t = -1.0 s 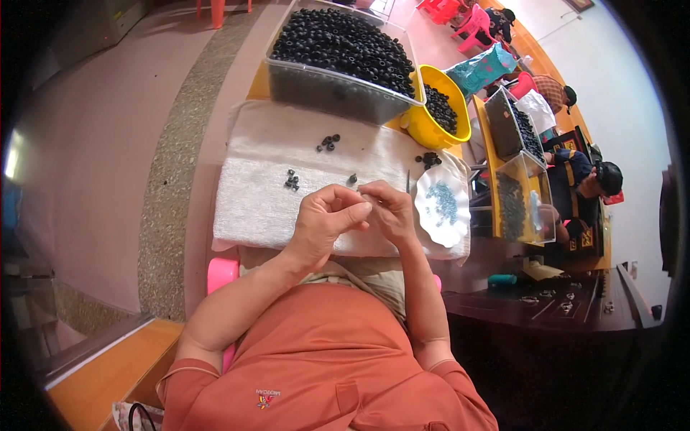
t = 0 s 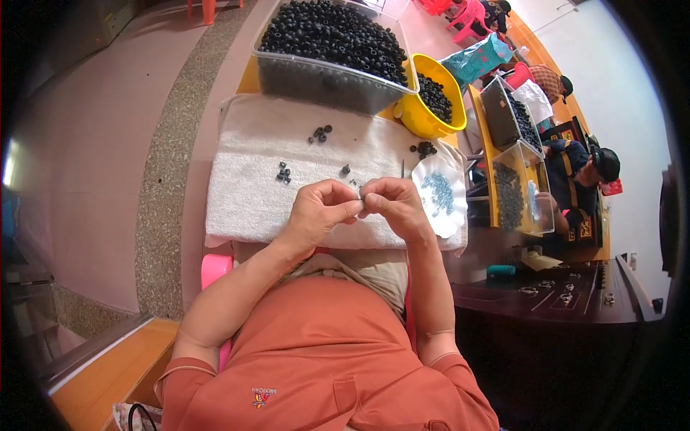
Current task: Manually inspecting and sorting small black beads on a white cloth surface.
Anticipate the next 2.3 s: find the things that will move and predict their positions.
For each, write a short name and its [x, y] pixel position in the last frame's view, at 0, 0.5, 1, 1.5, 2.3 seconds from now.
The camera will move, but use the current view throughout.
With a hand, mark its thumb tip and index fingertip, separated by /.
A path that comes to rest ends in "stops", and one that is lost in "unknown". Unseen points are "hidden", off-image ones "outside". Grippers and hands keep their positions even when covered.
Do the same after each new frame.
left hand: [360, 204]/[358, 200] [359, 204]/[356, 200] [350, 197]/[347, 193] [348, 197]/[343, 192] [352, 199]/[348, 198]
right hand: [370, 198]/[364, 198] [366, 201]/[361, 203] [357, 204]/[357, 192] [349, 203]/[356, 189] [406, 162]/[416, 152]

